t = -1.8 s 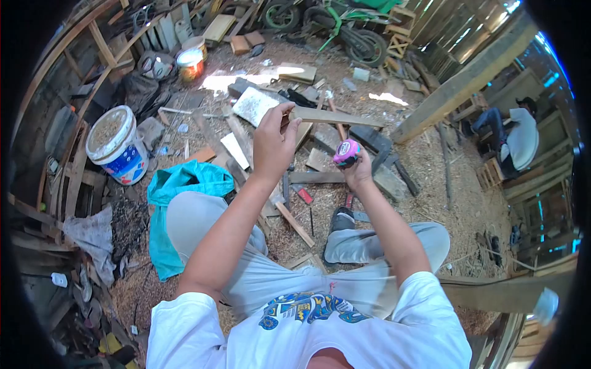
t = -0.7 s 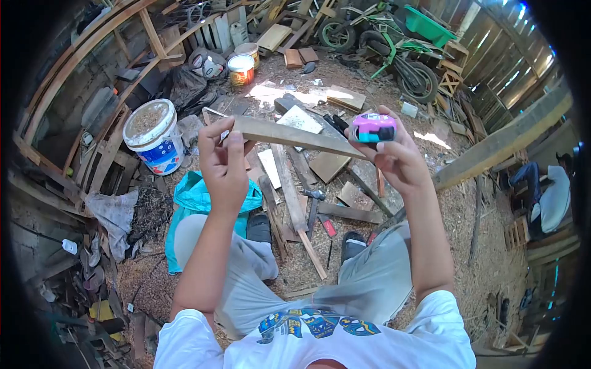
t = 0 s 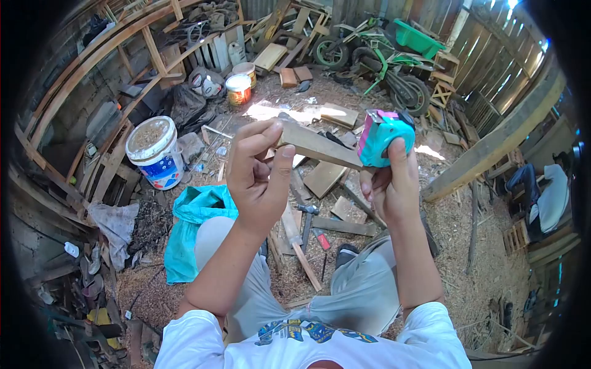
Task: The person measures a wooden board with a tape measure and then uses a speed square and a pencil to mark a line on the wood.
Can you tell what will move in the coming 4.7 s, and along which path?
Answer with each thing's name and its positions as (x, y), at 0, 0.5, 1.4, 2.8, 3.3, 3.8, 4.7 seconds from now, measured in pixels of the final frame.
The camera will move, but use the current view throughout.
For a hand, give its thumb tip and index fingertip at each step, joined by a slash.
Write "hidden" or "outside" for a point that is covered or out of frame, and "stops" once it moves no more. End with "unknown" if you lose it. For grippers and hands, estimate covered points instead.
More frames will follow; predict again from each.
long narrow wooden board: (323, 148) (291, 158) (263, 166) (261, 173) (261, 175) (259, 176) (288, 180)
pink and teal tape measure: (386, 138) (346, 155) (313, 165) (311, 173) (312, 173) (317, 175) (335, 179)
left hand: (290, 147)/(279, 127) (269, 163)/(261, 146) (268, 181)/(252, 148) (275, 196)/(274, 173) (272, 198)/(272, 178) (271, 200)/(269, 180) (271, 201)/(271, 188)
right hand: (405, 135)/(379, 131) (335, 173)/(363, 125) (294, 203)/(335, 131) (297, 209)/(325, 138) (299, 206)/(322, 139) (304, 208)/(324, 146) (337, 195)/(342, 162)

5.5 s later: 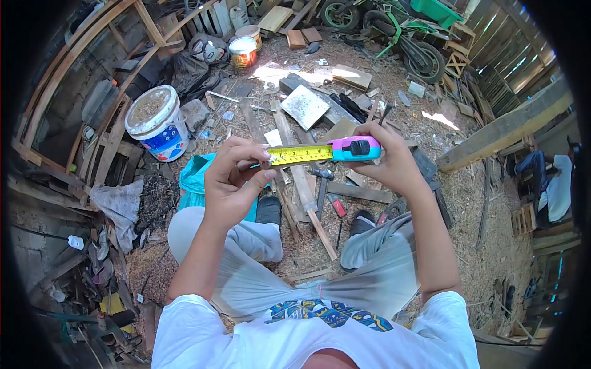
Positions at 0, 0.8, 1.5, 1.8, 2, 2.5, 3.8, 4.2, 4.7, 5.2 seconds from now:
long narrow wooden board: (309, 145) (320, 148) (320, 133) (326, 129) (326, 130) (321, 133) (319, 148) (361, 180) (384, 184) (381, 191)
pink and teal tape measure: (356, 149) (370, 151) (364, 138) (366, 136) (366, 138) (363, 138) (360, 164) (396, 189) (407, 194) (404, 200)
left hand: (271, 171)/(266, 154) (276, 173)/(275, 161) (265, 160)/(258, 147) (262, 157)/(255, 143) (261, 157)/(253, 145) (256, 155)/(251, 143) (225, 127)/(226, 120) (289, 133)/(293, 125) (328, 130)/(328, 122) (336, 136)/(335, 132)
right hand: (353, 165)/(357, 134) (366, 168)/(367, 145) (362, 153)/(364, 132) (365, 152)/(364, 129) (363, 154)/(352, 125) (360, 155)/(350, 135) (362, 178)/(357, 156) (392, 204)/(391, 183) (403, 206)/(401, 188) (402, 212)/(400, 192)

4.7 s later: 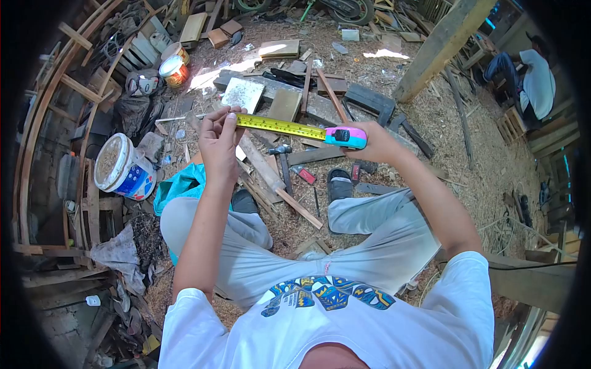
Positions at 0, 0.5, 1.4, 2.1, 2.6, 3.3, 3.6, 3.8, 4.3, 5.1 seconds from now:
long narrow wooden board: (309, 137) (314, 145) (300, 147) (315, 147) stops
pink and teal tape measure: (345, 137) (348, 145) (331, 149) (343, 148) stops
left hand: (229, 113)/(228, 106) (242, 113)/(244, 110) (238, 121)/(243, 124) (239, 114)/(245, 119) stops
right hand: (346, 151)/(337, 134) (350, 158)/(339, 138) (332, 161)/(327, 143) (344, 162)/(340, 144) (344, 159)/(341, 133) (343, 158)/(341, 133) (343, 156)/(340, 136) (343, 156)/(340, 137) (343, 156)/(336, 139) (344, 156)/(337, 133)

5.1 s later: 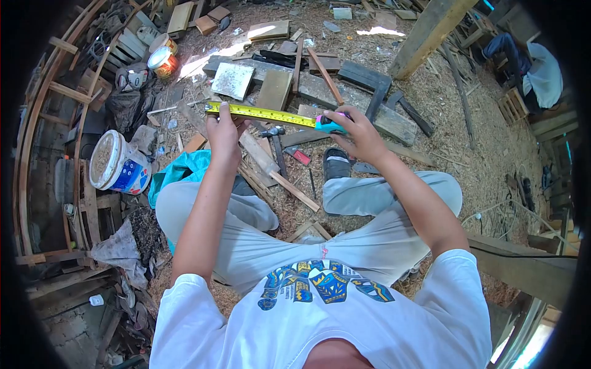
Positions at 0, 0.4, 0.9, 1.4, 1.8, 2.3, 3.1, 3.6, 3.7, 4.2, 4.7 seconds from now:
black pencil: (312, 183) (312, 183) (312, 183) (312, 183) (308, 175) (297, 170) (324, 103) (353, 119) (352, 117) (344, 123) (333, 131)
right hand: (336, 135)/(326, 111) (334, 134)/(327, 105) (333, 135)/(329, 117) (310, 185)/(309, 179) (310, 199)/(308, 192) (307, 179)/(309, 176) (337, 110)/(335, 101) (332, 119)/(333, 115) (332, 123)/(333, 117) (325, 131)/(329, 124) (323, 131)/(327, 126)

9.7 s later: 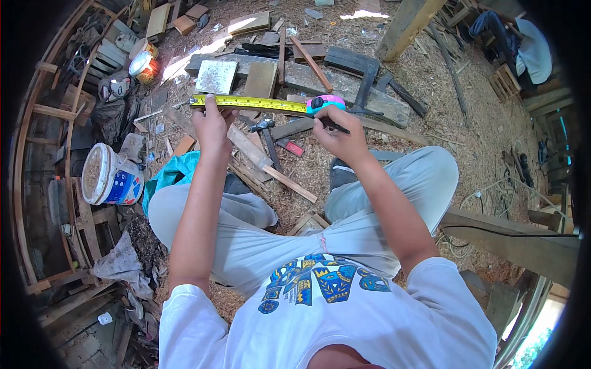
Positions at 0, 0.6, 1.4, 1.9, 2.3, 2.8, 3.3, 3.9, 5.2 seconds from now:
long narrow wooden board: (303, 115) (301, 116) (302, 116) (303, 116) (302, 117) (303, 115) (312, 112) (314, 114) (299, 103)
pink and teal tape measure: (326, 105) (322, 106) (326, 109) (326, 109) (325, 109) (324, 107) (353, 95) (350, 110) hidden
black pencil: (332, 125) (339, 111) (343, 118) (343, 118) (341, 116) (341, 117) (333, 139) (345, 143) (319, 151)
left hand: (210, 92)/(213, 93) (210, 92)/(216, 96) (209, 92)/(213, 93) (209, 91)/(214, 93) (209, 94)/(213, 97) (206, 89)/(215, 92) (197, 90)/(219, 90) stops
right hand: (317, 120)/(319, 115) (319, 113)/(327, 92) (327, 118)/(332, 96) (328, 119)/(332, 96) (326, 118)/(331, 97) (325, 117)/(330, 94) (355, 84)/(355, 81) (362, 88)/(347, 95) (306, 160)/(322, 150)

